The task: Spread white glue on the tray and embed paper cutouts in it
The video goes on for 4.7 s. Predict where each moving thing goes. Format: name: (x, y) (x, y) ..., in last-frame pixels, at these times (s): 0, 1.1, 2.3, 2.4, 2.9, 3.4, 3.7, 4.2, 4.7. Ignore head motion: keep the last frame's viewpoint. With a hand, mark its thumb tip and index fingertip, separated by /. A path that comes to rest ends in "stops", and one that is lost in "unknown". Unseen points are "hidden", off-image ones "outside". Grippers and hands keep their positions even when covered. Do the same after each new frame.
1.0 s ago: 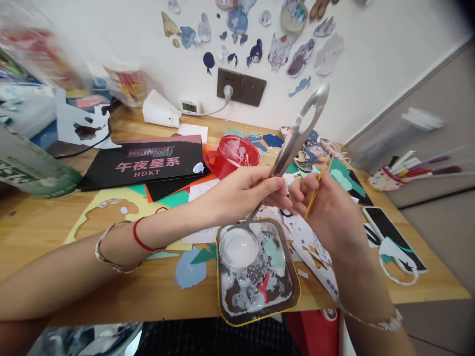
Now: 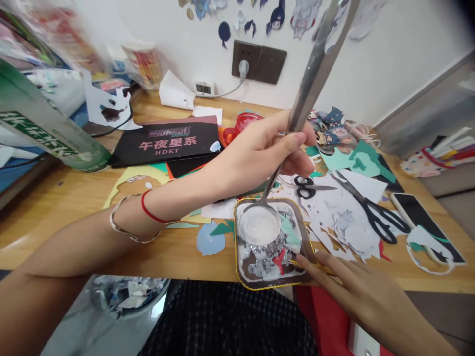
long metal ladle: (295, 123) (297, 128) (289, 127) stops
yellow tweezers: (303, 264) (305, 264) (274, 245) (272, 243) (272, 239) (288, 238) (292, 233) (289, 234) (286, 233)
small red paper cutout: (279, 260) (279, 260) (257, 237) (256, 236) (255, 231) (261, 232) (266, 222) stops
left hand: (302, 138)/(320, 144) (310, 143)/(323, 149) (303, 141)/(314, 145) (305, 139)/(314, 146) (304, 137)/(312, 144) (299, 135)/(308, 143) (297, 135)/(306, 140) (293, 136)/(307, 143) (291, 139)/(309, 145)
right hand: (334, 274)/(299, 258) (332, 270)/(306, 261) (290, 252)/(279, 244) (291, 251)/(276, 244) (292, 247)/(277, 241) (287, 240)/(280, 235) (290, 235)/(293, 232) (290, 235)/(289, 233) (289, 235)/(288, 231)

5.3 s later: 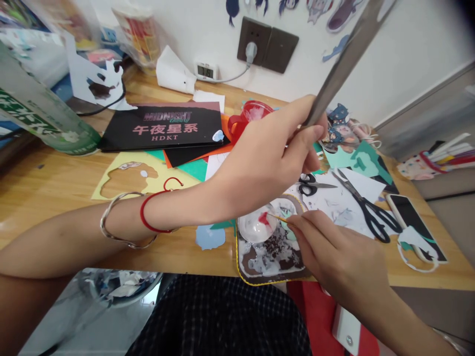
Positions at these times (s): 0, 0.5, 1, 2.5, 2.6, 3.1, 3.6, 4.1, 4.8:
long metal ladle: (314, 116) (305, 106) (308, 107) (304, 100) (304, 98) (301, 102) (301, 102) (300, 99) (300, 103)
yellow tweezers: (286, 222) (283, 239) (280, 231) (286, 218) (286, 216) (308, 223) (281, 221) (308, 214) (310, 212)
small red paper cutout: (263, 219) (261, 223) (260, 228) (263, 214) (264, 213) (269, 205) (263, 216) (284, 204) (290, 205)
left hand: (316, 130)/(336, 141) (311, 121)/(327, 129) (312, 121)/(331, 133) (306, 117)/(321, 127) (308, 115)/(321, 127) (306, 118)/(321, 128) (308, 117)/(321, 129) (305, 116)/(318, 127) (303, 121)/(318, 129)
right hand: (300, 229)/(294, 222) (301, 249)/(290, 238) (295, 237)/(283, 229) (312, 224)/(293, 218) (311, 222)/(292, 218) (327, 230)/(311, 222) (306, 231)/(286, 225) (332, 226)/(312, 215) (333, 220)/(312, 209)

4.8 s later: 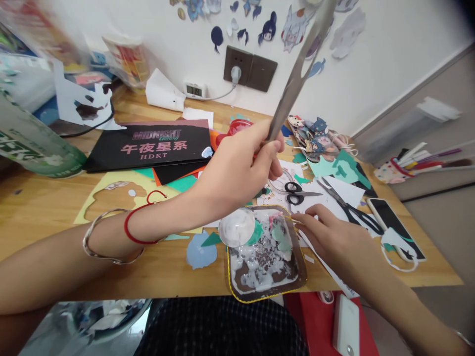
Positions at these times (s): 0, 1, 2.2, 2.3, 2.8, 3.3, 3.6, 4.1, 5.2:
long metal ladle: (275, 131) (273, 133) (266, 128) (266, 125) (268, 127) (273, 132) (275, 128) (271, 127) (267, 120)
yellow tweezers: (297, 222) (299, 228) (271, 241) (263, 242) (264, 242) (260, 237) (267, 229) (282, 231) (270, 240)
pale mint paper cutout: (282, 238) (282, 238) (251, 231) (246, 235) (244, 232) (244, 230) (245, 231) (242, 231) (246, 227)
left hand: (278, 146)/(292, 152) (278, 147)/(289, 153) (275, 140)/(284, 144) (275, 138)/(283, 144) (276, 139)/(283, 147) (277, 145)/(287, 153) (283, 142)/(291, 153) (280, 138)/(287, 150) (274, 131)/(286, 142)
right hand: (318, 228)/(298, 219) (302, 227)/(298, 228) (295, 251)/(277, 243) (288, 253)/(269, 243) (290, 251)/(268, 240) (286, 243)/(267, 236) (292, 239)/(271, 231) (292, 236)/(280, 230) (296, 254)/(275, 239)

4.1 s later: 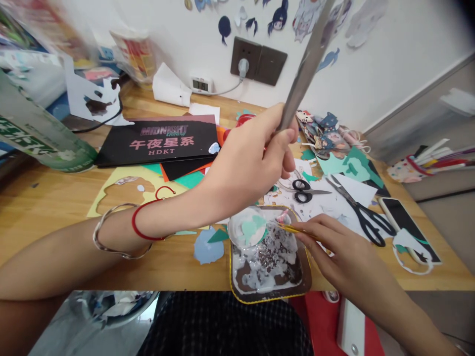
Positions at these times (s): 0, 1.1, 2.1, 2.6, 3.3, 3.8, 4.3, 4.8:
long metal ladle: (286, 121) (282, 113) (282, 114) (277, 110) (260, 79) (259, 79) (261, 85) (262, 90)
yellow tweezers: (291, 229) (280, 239) (269, 242) (299, 244) (316, 236) (305, 249) (289, 230) (287, 230)
pale mint paper cutout: (253, 228) (255, 225) (246, 237) (265, 238) (279, 229) (279, 220) stops
left hand: (295, 132)/(302, 145) (290, 125)/(302, 136) (286, 129)/(300, 136) (285, 122)/(296, 132) (270, 92)/(284, 101) (270, 91)/(283, 100) (268, 100)/(282, 104) (270, 106)/(282, 111)
right hand: (302, 235)/(289, 228) (307, 254)/(285, 238) (306, 256)/(276, 242) (322, 255)/(305, 244) (326, 238)/(315, 236) (316, 243)/(304, 248) (292, 230)/(284, 231) (290, 229)/(287, 235)

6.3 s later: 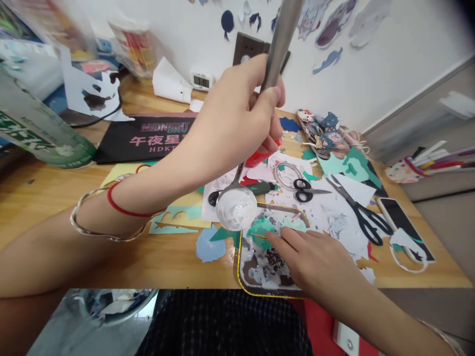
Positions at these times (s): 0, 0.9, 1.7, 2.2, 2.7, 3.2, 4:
long metal ladle: (269, 80) (270, 87) (269, 87) (273, 97) (281, 107) (279, 97) (260, 43)
yellow tweezers: (264, 237) (290, 228) (280, 262) (311, 261) (305, 216) (310, 249) (291, 238)
round teal paper cutout: (261, 231) (259, 237) (260, 252) (267, 252) (267, 217) (282, 225) (255, 236)
left hand: (275, 97)/(291, 102) (275, 102)/(289, 107) (277, 100)/(291, 105) (277, 111)/(294, 116) (291, 121)/(298, 128) (282, 113)/(298, 119) (272, 60)/(287, 65)
right hand: (291, 249)/(268, 236) (298, 229)/(290, 231) (308, 270)/(283, 258) (334, 266)/(310, 256) (317, 227)/(306, 217) (344, 265)/(316, 250) (322, 250)/(296, 239)

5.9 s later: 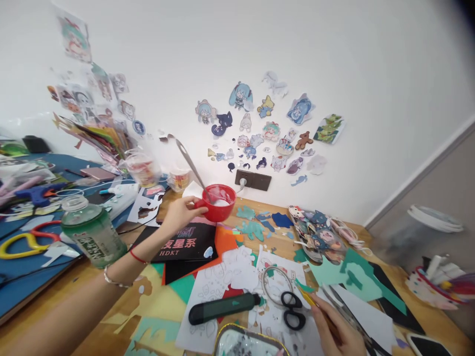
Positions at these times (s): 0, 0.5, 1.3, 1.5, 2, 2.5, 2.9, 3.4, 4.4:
long metal ladle: (191, 166) (155, 183) stops
yellow tweezers: hidden (309, 310) outside outside (286, 312) (295, 243) (296, 243) outside outside
round teal paper cutout: hidden outside outside outside (256, 303) (278, 240) (278, 241) (272, 243) (272, 243)
red plastic bowl: (218, 203) (182, 204) stops
left hand: (208, 210)/(202, 209) (179, 209)/(172, 213) (208, 326)/(212, 329) (211, 332)/(216, 340) (212, 306)/(219, 310) (205, 294)/(212, 295) (207, 297)/(214, 300) (211, 320)/(219, 320) (210, 316)/(217, 314)

